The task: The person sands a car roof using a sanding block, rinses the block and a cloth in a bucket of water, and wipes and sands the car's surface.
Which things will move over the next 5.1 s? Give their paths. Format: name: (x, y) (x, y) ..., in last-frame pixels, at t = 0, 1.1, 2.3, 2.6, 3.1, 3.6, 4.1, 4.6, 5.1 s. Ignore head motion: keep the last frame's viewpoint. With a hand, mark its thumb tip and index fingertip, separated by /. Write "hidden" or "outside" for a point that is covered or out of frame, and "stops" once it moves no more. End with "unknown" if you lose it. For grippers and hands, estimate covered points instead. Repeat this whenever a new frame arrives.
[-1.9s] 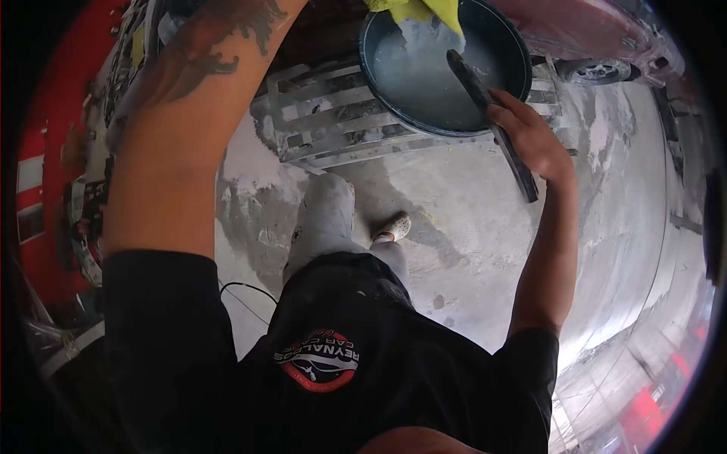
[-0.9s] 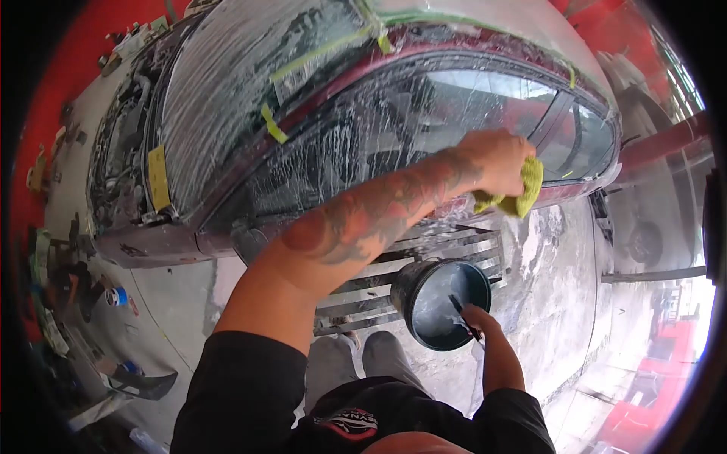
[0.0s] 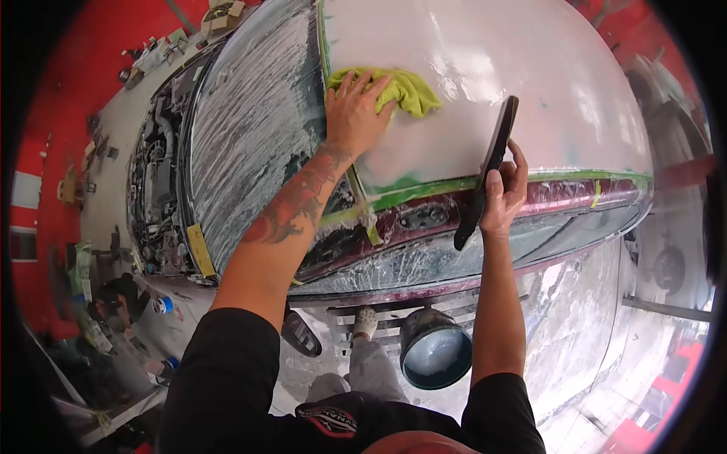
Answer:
yellow-green cloth: (392, 91) (425, 46) stops
long black sanding block: (487, 173) (459, 176) (315, 238) (385, 134) (386, 123) (360, 125) (343, 178) (352, 211) (367, 224)
left hand: (391, 103)/(386, 76) (442, 136)/(432, 83) (295, 216)/(289, 158) (287, 141)/(274, 132) unknown
right hand: (492, 171)/(511, 143) (454, 185)/(473, 148) (298, 231)/(329, 204) (367, 155)/(345, 115) (370, 150)/(355, 126) (352, 149)/(339, 120) (323, 160)/(334, 135) (331, 200)/(347, 159) (347, 206)/(364, 166)

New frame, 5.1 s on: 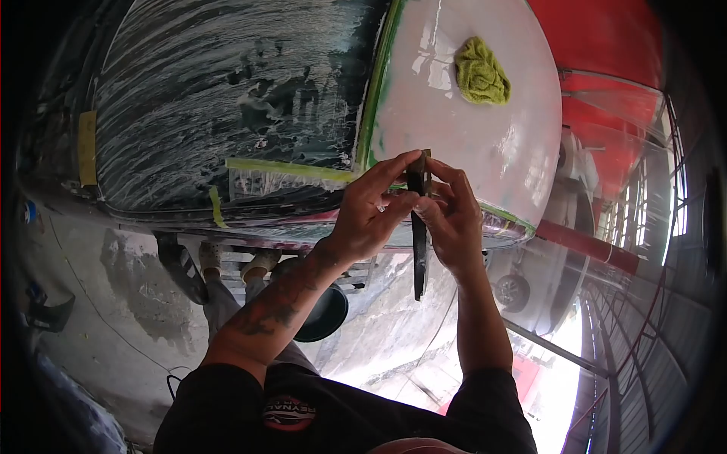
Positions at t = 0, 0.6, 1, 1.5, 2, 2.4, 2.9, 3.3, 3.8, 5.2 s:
long black sanding block: (419, 224) (400, 220) (420, 196) (427, 143) (427, 126) (426, 139) (470, 63) (439, 77) (442, 61) (437, 69)
left hand: (415, 198)/(417, 151) (390, 172)/(395, 144) (369, 158)/(364, 121) (320, 127)/(300, 97) stops
right hand: (409, 200)/(425, 162) (385, 192)/(401, 143) (400, 171)/(413, 134) (393, 150)/(386, 125) (390, 138)/(383, 112) (389, 147)/(380, 123) (448, 60)/(452, 44) (407, 80)/(401, 56) (410, 63)/(403, 37) (404, 66)/(394, 43)

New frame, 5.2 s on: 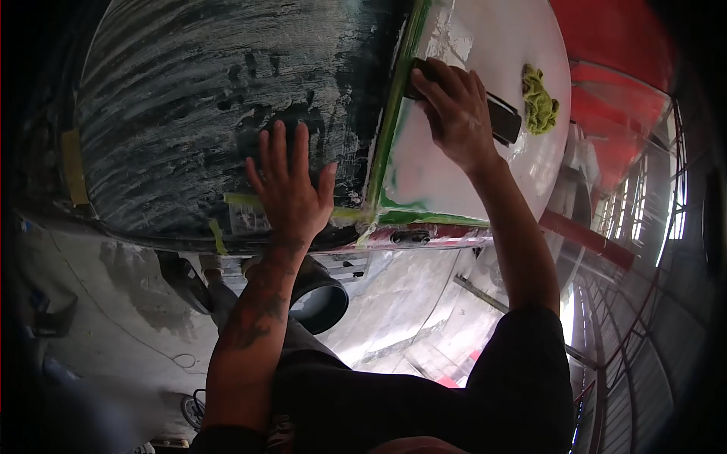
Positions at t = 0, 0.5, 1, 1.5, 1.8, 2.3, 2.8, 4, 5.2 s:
long black sanding block: (463, 102) (466, 92) (476, 50) (474, 56) (484, 21) (486, 20) (482, 35) (488, 6) outside
left hand: (329, 163)/(302, 125) (343, 130)/(325, 85) (353, 60)/(337, 20) (352, 60)/(340, 18) unknown
right hand: (425, 92)/(417, 66) (426, 86)/(416, 60) (437, 46)/(429, 22) (438, 45)/(430, 20) (451, 14)/outside (449, 6)/outside (451, 18)/outside outside outside

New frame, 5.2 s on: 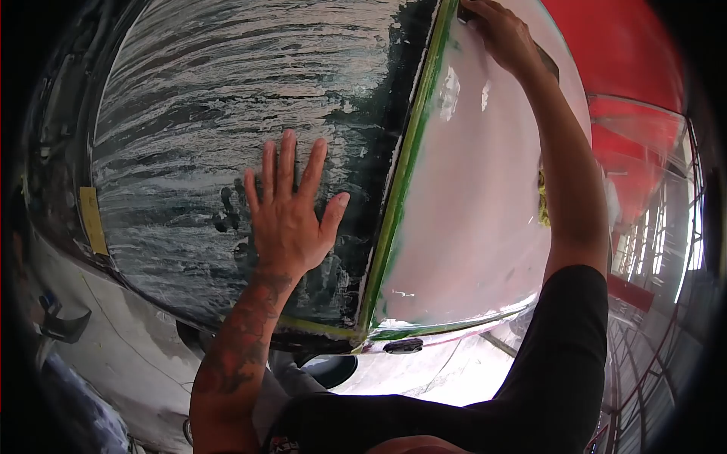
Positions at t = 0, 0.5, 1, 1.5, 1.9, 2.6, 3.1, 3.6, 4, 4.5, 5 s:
long black sanding block: (509, 40) (520, 32) (506, 57) (509, 41) (511, 40) (502, 80) (489, 139) (497, 113) (493, 133) (480, 180) (484, 187)
right hand: (476, 17)/outside (477, 8)/outside (471, 36)/(463, 16) (471, 20)/(461, 4) (470, 17)/(461, 1) (467, 72)/(452, 43) (452, 115)/(437, 90) (461, 102)/(445, 73) (454, 124)/(439, 96) (440, 159)/(426, 135) (438, 181)/(425, 161)

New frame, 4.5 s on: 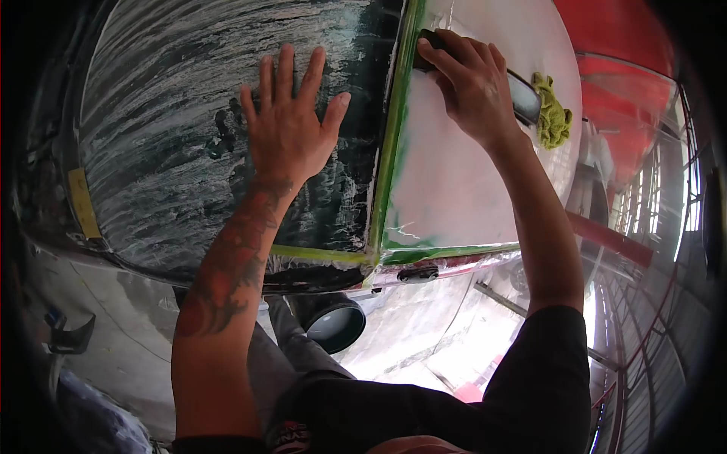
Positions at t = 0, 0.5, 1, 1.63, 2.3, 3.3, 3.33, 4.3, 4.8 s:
long black sanding block: (478, 77) (483, 81) (470, 122) (470, 135) (449, 225) (451, 243) (446, 240) (443, 235) (443, 242)
right hand: (436, 63)/(420, 37) (437, 81)/(423, 58) (430, 114)/(417, 91) (427, 131)/(414, 108) (407, 229)/(396, 214) (412, 249)/(401, 239) (408, 248)/(397, 238) (401, 237)/(392, 228) (406, 243)/(392, 234)

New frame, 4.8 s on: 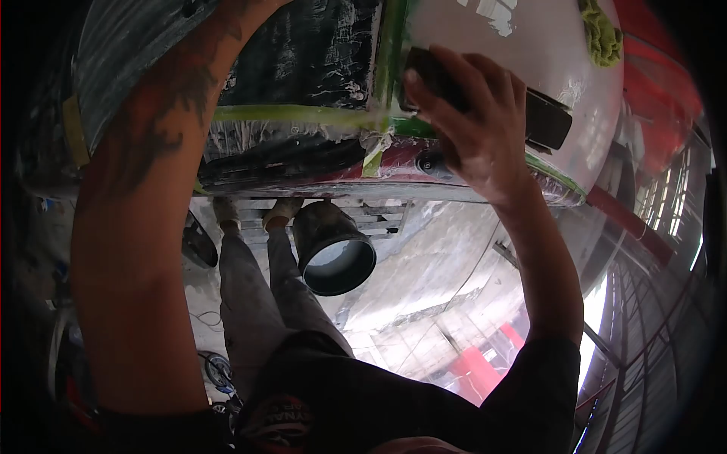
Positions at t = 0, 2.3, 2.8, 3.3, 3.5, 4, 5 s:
long black sanding block: (487, 100) hidden hidden (483, 109) (502, 41) (510, 9) outside

